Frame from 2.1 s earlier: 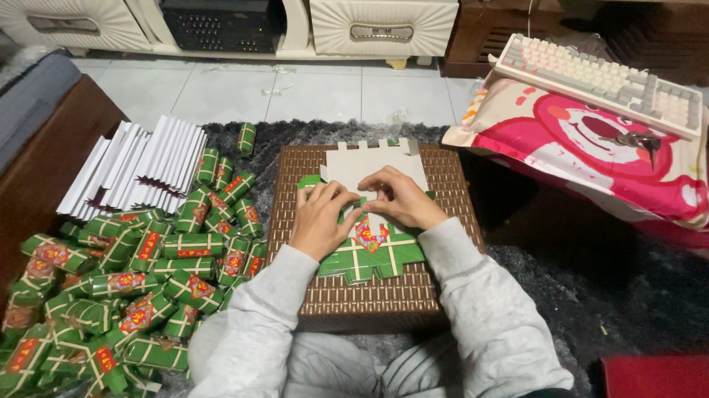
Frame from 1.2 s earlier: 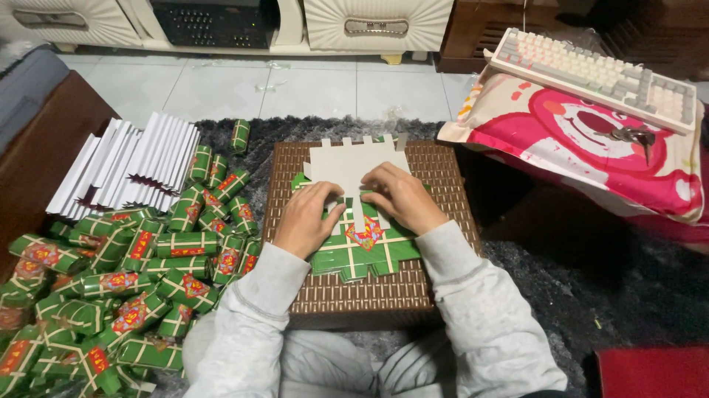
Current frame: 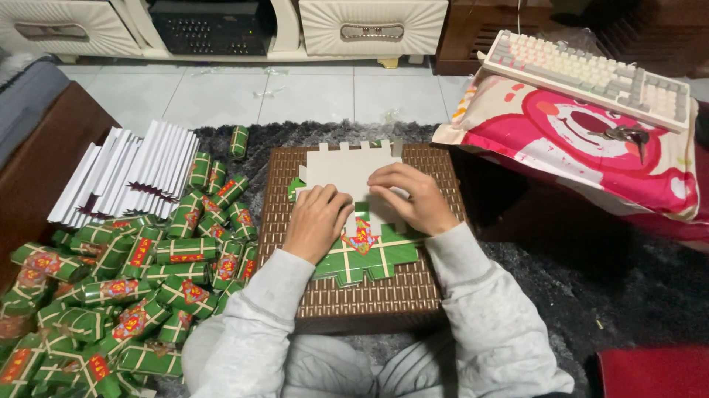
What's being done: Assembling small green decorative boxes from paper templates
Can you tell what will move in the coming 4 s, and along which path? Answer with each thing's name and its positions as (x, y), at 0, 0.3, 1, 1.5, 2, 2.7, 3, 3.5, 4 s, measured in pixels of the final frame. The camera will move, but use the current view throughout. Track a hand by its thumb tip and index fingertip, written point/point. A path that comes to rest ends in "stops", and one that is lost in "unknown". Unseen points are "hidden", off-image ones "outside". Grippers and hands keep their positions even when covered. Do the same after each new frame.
green paper box template with white backing: (350, 182) (341, 179) (338, 183) (338, 184) (343, 182) (356, 174) (388, 133) (361, 191) (362, 189)
left hand: (352, 208)/(349, 204) (337, 202)/(335, 201) (345, 219)/(344, 206) (350, 215)/(345, 202) (353, 212)/(353, 201) (316, 183)/(311, 173) (243, 167)/(231, 155) (342, 217)/(349, 214) (349, 229)/(347, 221)
right hand: (373, 190)/(367, 187) (363, 223)/(365, 198) (368, 205)/(368, 193) (372, 212)/(369, 194) (361, 209)/(370, 183) (408, 174)/(408, 163) (419, 154)/(424, 150) (366, 211)/(369, 212) (374, 218)/(379, 215)

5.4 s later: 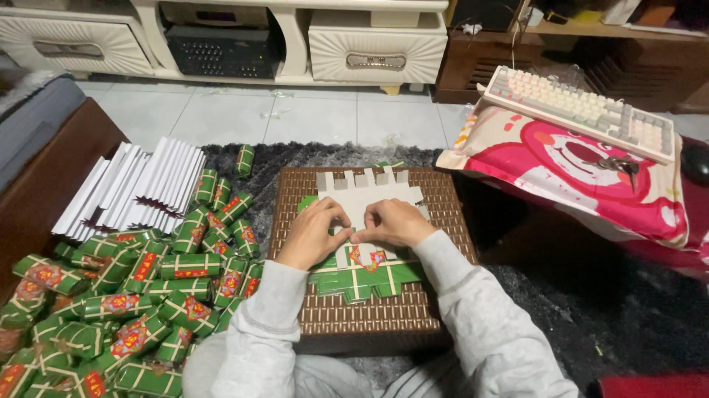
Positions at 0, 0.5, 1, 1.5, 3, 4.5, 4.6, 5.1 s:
left hand: (350, 234)/(347, 229) (353, 218)/(345, 237) (359, 225)/(350, 232) (345, 248)/(348, 233) (352, 237)/(352, 224) (362, 238)/(360, 236) (364, 237)/(360, 229) (365, 227)/(368, 223)
right hand: (350, 242)/(372, 234) (350, 236)/(370, 230) (355, 240)/(365, 222) (362, 235)/(362, 221) (362, 234)/(361, 208) (369, 242)/(359, 207) (369, 240)/(361, 205) (375, 228)/(372, 207)

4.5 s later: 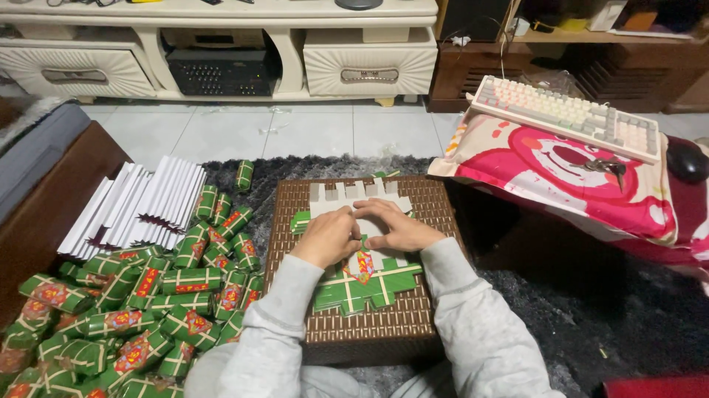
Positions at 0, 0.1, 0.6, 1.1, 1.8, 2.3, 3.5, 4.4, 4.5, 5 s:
green paper box template with white backing: (354, 219) (355, 219) (350, 211) (345, 212) (343, 210) (339, 210) (327, 209) (331, 210) (330, 210) (340, 206)
left hand: (358, 245)/(355, 243) (360, 244)/(356, 236) (359, 233)/(362, 230) (346, 240)/(346, 235) (353, 235)/(355, 228) (353, 235)/(354, 231) (356, 231)/(353, 229) (358, 233)/(356, 229) (357, 233)/(355, 227) (366, 224)/(365, 222)
right hand: (364, 248)/(354, 215) (364, 246)/(356, 212) (368, 233)/(365, 213) (362, 244)/(361, 235) (358, 235)/(360, 219) (355, 236)/(359, 219) (368, 223)/(372, 209) (376, 228)/(388, 184) (376, 229)/(385, 185) (383, 197)/(388, 196)

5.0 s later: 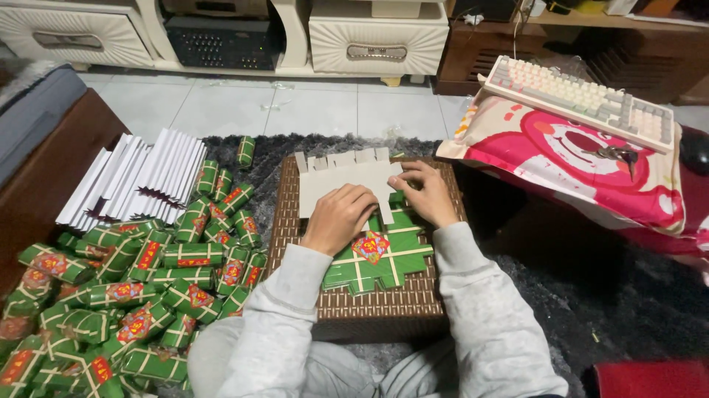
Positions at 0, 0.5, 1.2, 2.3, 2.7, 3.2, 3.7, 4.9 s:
green paper box template with white backing: (347, 188) (363, 160) (366, 166) (367, 167) (374, 162) stops
left hand: (374, 207)/(373, 205) (281, 154)/(292, 152) (315, 167)/(332, 164) (320, 164)/(318, 153) (340, 197)/(346, 161) (338, 191)/(344, 177) (344, 193)/(350, 185) (334, 187)/(334, 186)
right hand: (391, 180)/(395, 179) (411, 165)/(412, 164) (411, 168)/(416, 153) (409, 174)/(416, 154) (420, 168)/(425, 153) stops

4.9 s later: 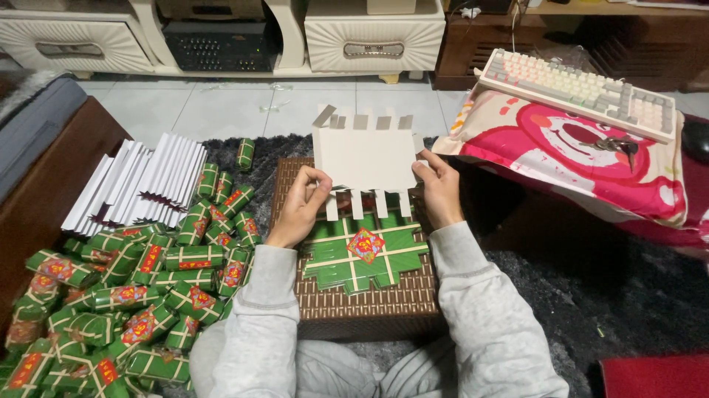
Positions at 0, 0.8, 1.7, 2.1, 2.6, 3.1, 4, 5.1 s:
left hand: (327, 186)/(328, 185) (331, 187)/(327, 173) (332, 182)/(293, 141) (341, 182)/(319, 139) (321, 174)/(329, 148) (331, 175)/(336, 161) (347, 187)/(330, 159) (362, 191)/(356, 154)
right hand: (415, 164)/(420, 147) (415, 166)/(420, 147) (413, 165)/(421, 144) (430, 156)/(414, 139) (400, 166)/(403, 139) (389, 169)/(383, 147) (372, 172)/(375, 158) (373, 177)/(392, 143)

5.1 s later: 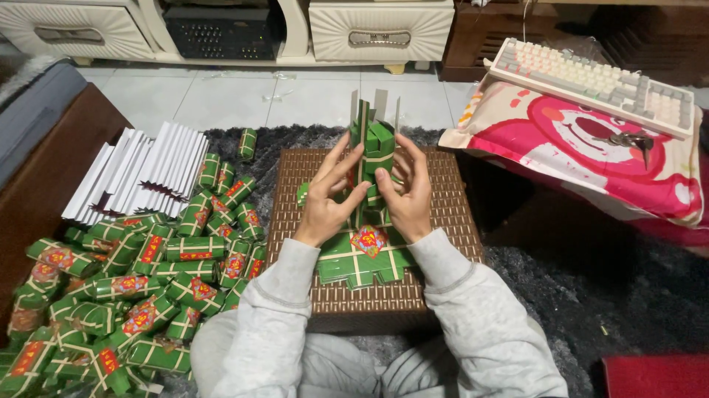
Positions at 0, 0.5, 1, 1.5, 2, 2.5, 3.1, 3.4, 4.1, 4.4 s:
green paper box template with white backing: (373, 161) (370, 163) (360, 163) (359, 163) (363, 163) (359, 158) (363, 158) (363, 160) (351, 169) (349, 175)
left hand: (369, 186)/(363, 146) (367, 187)/(368, 150) (354, 183)/(356, 145) (354, 185)/(356, 146) (364, 181)/(352, 151) (354, 171)/(342, 158) (366, 192)/(343, 145) (363, 193)/(347, 154) (347, 184)/(335, 147) (353, 182)/(340, 157)
right hand: (380, 170)/(400, 136) (381, 171)/(398, 137) (366, 185)/(375, 143) (361, 187)/(377, 143) (352, 194)/(383, 148) (354, 189)/(379, 154) (360, 196)/(373, 151) (359, 198)/(371, 156) (383, 194)/(374, 178) (364, 208)/(353, 186)

